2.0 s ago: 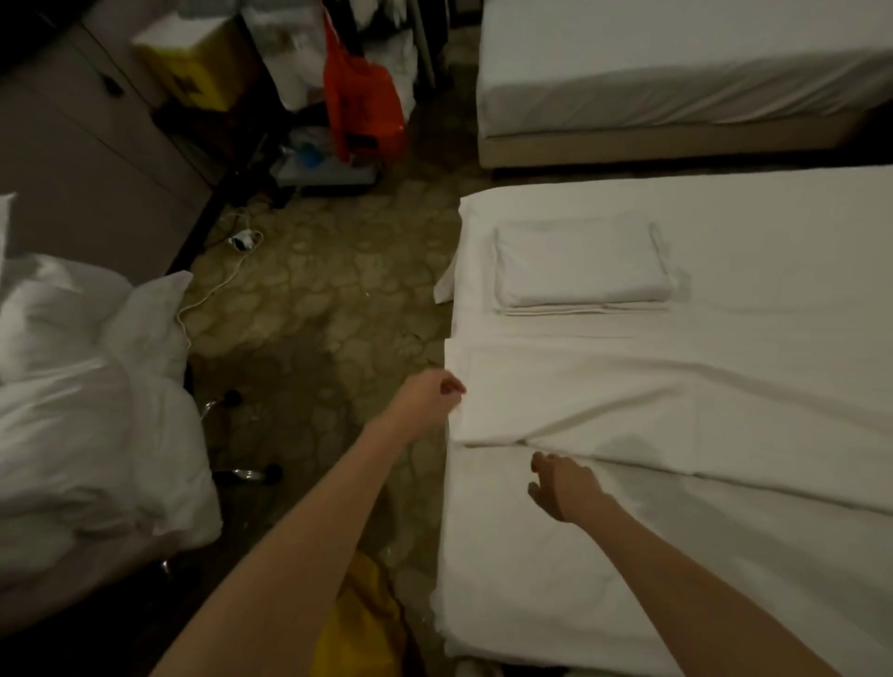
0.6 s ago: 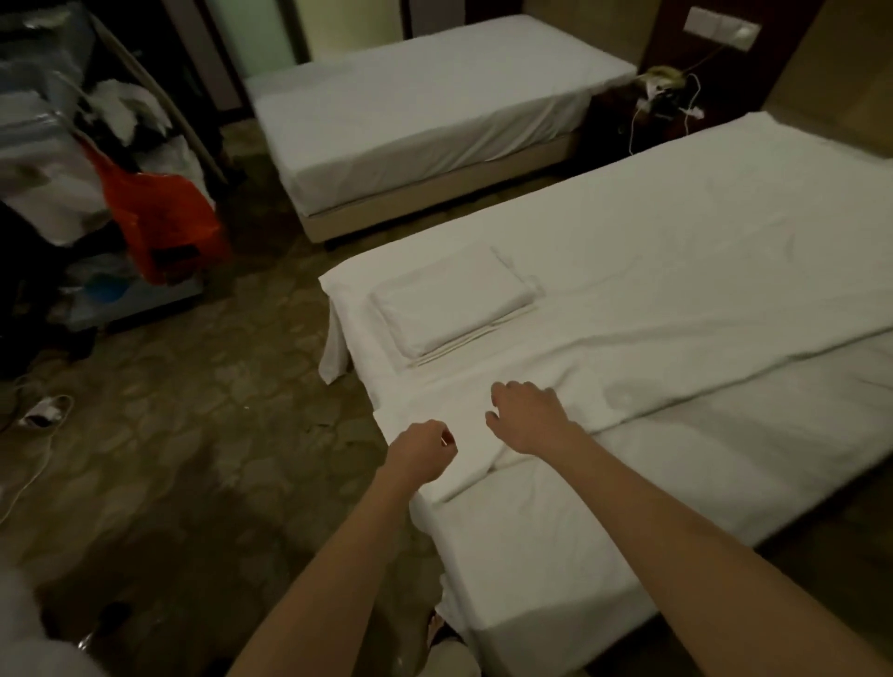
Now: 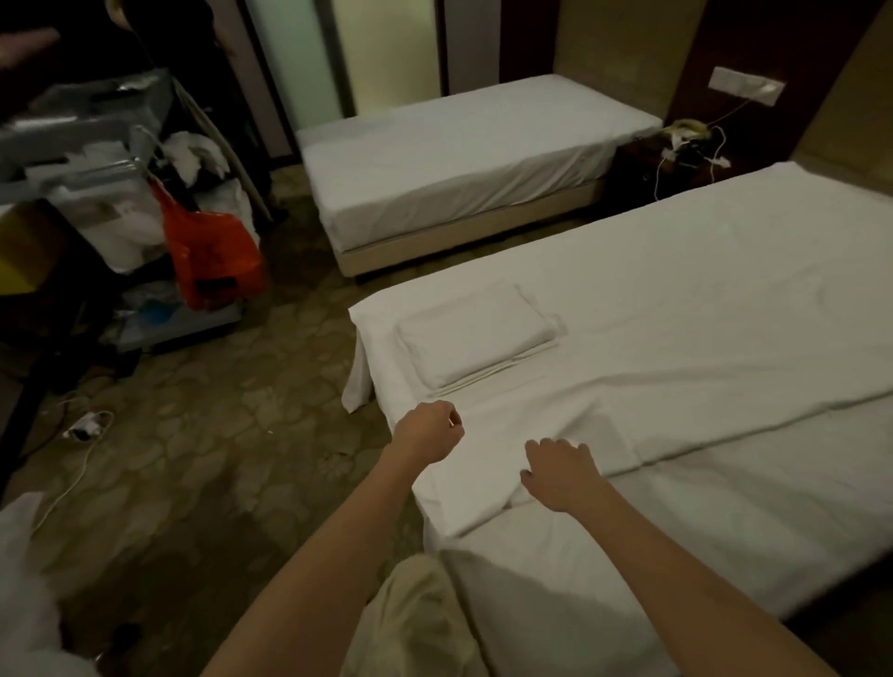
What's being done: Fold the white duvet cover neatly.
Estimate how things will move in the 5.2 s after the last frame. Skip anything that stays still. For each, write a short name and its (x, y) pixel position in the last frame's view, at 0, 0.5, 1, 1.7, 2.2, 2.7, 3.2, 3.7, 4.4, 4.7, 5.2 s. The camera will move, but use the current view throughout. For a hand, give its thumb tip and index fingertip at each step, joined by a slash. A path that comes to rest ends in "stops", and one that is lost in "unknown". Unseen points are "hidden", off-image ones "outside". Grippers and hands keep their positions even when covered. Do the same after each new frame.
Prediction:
stack of folded white linens: (476, 336) (476, 336) (476, 336) (476, 336) (471, 337) (470, 333) (488, 338) (608, 539) (602, 567) stops
left hand: (456, 422)/(455, 423) (410, 340)/(411, 343) (375, 332)/(377, 335) (455, 296)/(459, 293) (461, 311)/(454, 303) (461, 309)/(463, 315) (474, 322)/(482, 318) (575, 487)/(593, 484) (513, 544)/(496, 540) (492, 514)/(493, 518) (481, 413)/(485, 399)
right hand: (523, 462)/(533, 452) (417, 389)/(432, 386) (394, 340)/(408, 340) (466, 333)/(479, 341) (486, 346)/(505, 376) (487, 338)/(494, 353) (507, 348)/(532, 358) (645, 551)/(691, 583) (604, 584)/(638, 588) (571, 555)/(601, 571) (493, 457)/(523, 471)

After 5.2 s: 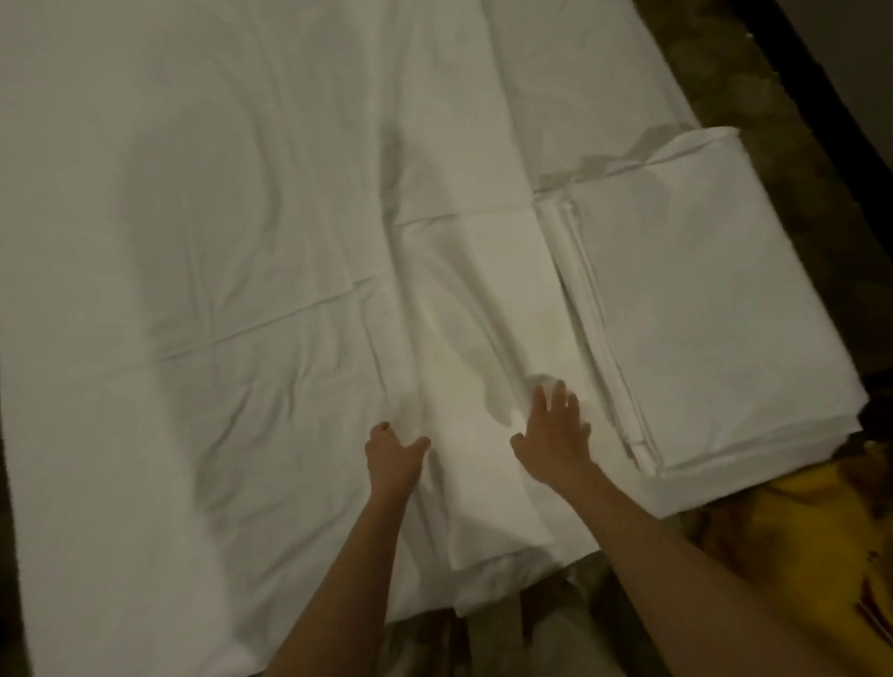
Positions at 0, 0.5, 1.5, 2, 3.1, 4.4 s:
white duvet cover: (265, 167) (273, 194) (272, 197) (243, 90) (337, 94) (360, 89)
left hand: (430, 442)/(391, 428) (434, 474)/(398, 450) (483, 511)/(482, 497) (711, 480)/(691, 443) unknown
right hand: (519, 432)/(539, 384) (420, 439)/(450, 403) (513, 482)/(524, 458) (561, 310)/(576, 311) (812, 330)/(813, 339) outside

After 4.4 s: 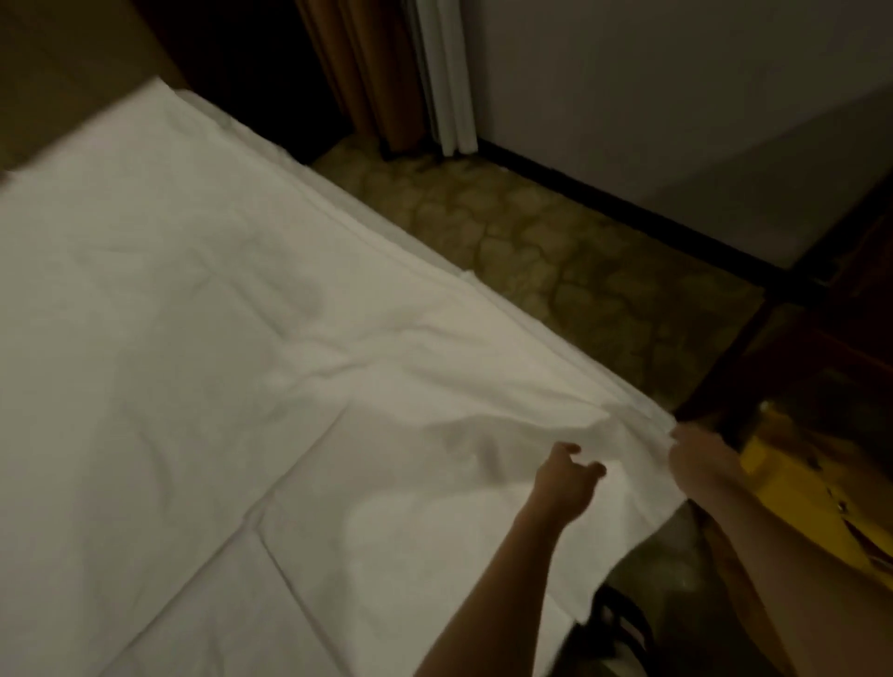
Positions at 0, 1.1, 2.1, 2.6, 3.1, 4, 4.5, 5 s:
white duvet cover: (209, 363) (207, 436) outside outside outside outside outside outside
left hand: (599, 471)/(577, 456) (574, 475)/(574, 481) outside outside outside outside outside outside
right hand: (679, 434)/(682, 433) (542, 415)/(566, 416) (148, 610)/(161, 595) outside outside outside outside outside

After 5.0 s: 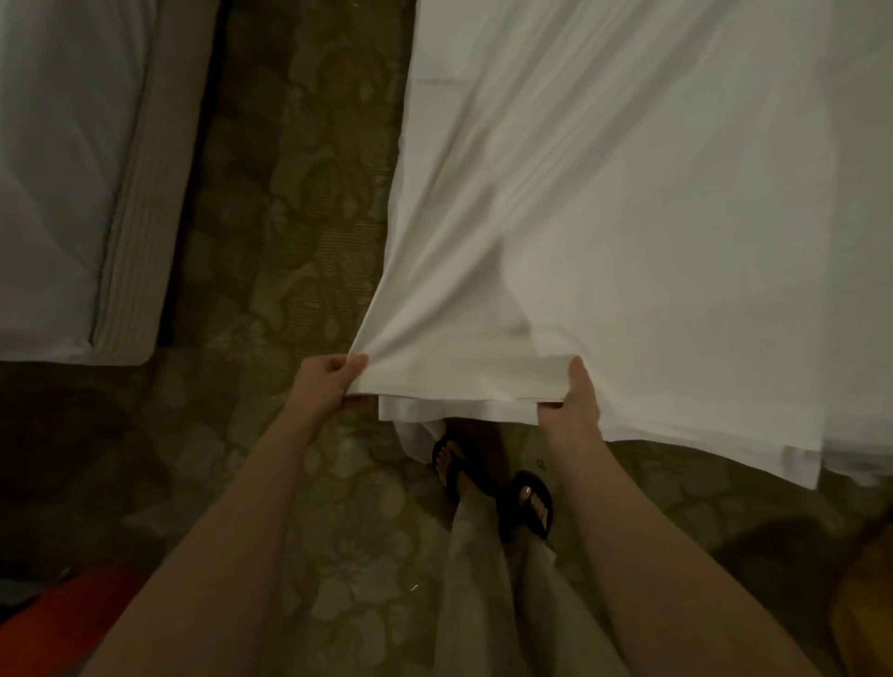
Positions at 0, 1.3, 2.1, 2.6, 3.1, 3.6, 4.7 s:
white duvet cover: (614, 167) (601, 206) (614, 89) (633, 28) stops
left hand: (366, 355)/(368, 362) (370, 390)/(358, 389) (404, 357)/(373, 333) (389, 190)/(395, 184) outside outside outside
right hand: (558, 358)/(559, 364) (632, 420)/(627, 424) (507, 332)/(512, 337) (451, 314)/(484, 294) outside outside outside

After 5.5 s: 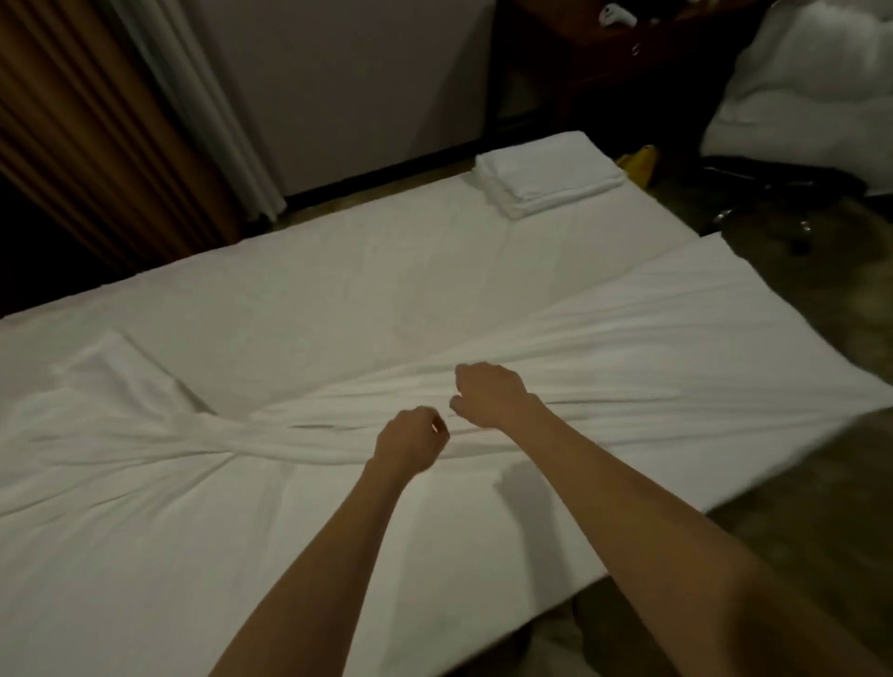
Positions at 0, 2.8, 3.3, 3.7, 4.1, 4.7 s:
white duvet cover: (433, 468) (566, 441) (642, 407) (686, 368) (727, 343) (707, 371)
left hand: (441, 429)/(440, 431) outside/(710, 674) (773, 514)/(749, 499) (831, 445)/(809, 423) (857, 417)/(845, 416) (840, 445)/(828, 437)
right hand: (456, 393)/(463, 384) (741, 470)/(768, 485) (800, 452)/(800, 458) (846, 408)/(846, 414) outside/(886, 364) outside

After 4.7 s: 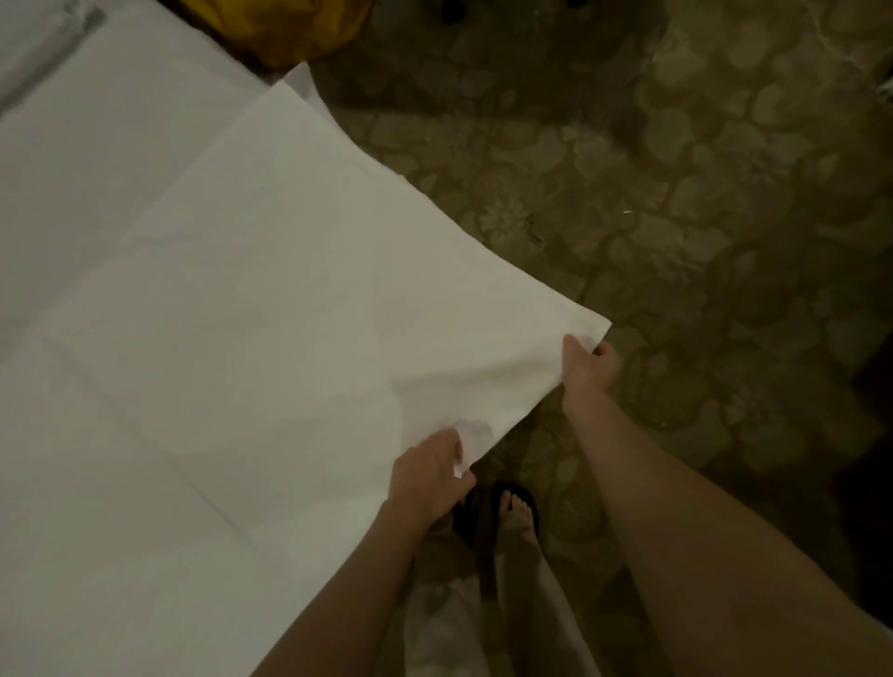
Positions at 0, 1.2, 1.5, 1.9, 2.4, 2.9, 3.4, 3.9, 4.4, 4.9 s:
white duvet cover: (223, 433) (180, 515) (180, 515) (180, 515) (168, 574) (125, 635) (153, 619) (148, 609) (157, 616) (145, 629)
left hand: (472, 466)/(458, 454) outside outside outside outside outside outside outside outside outside
right hand: (562, 338)/(573, 335) outside outside outside outside outside outside outside outside outside

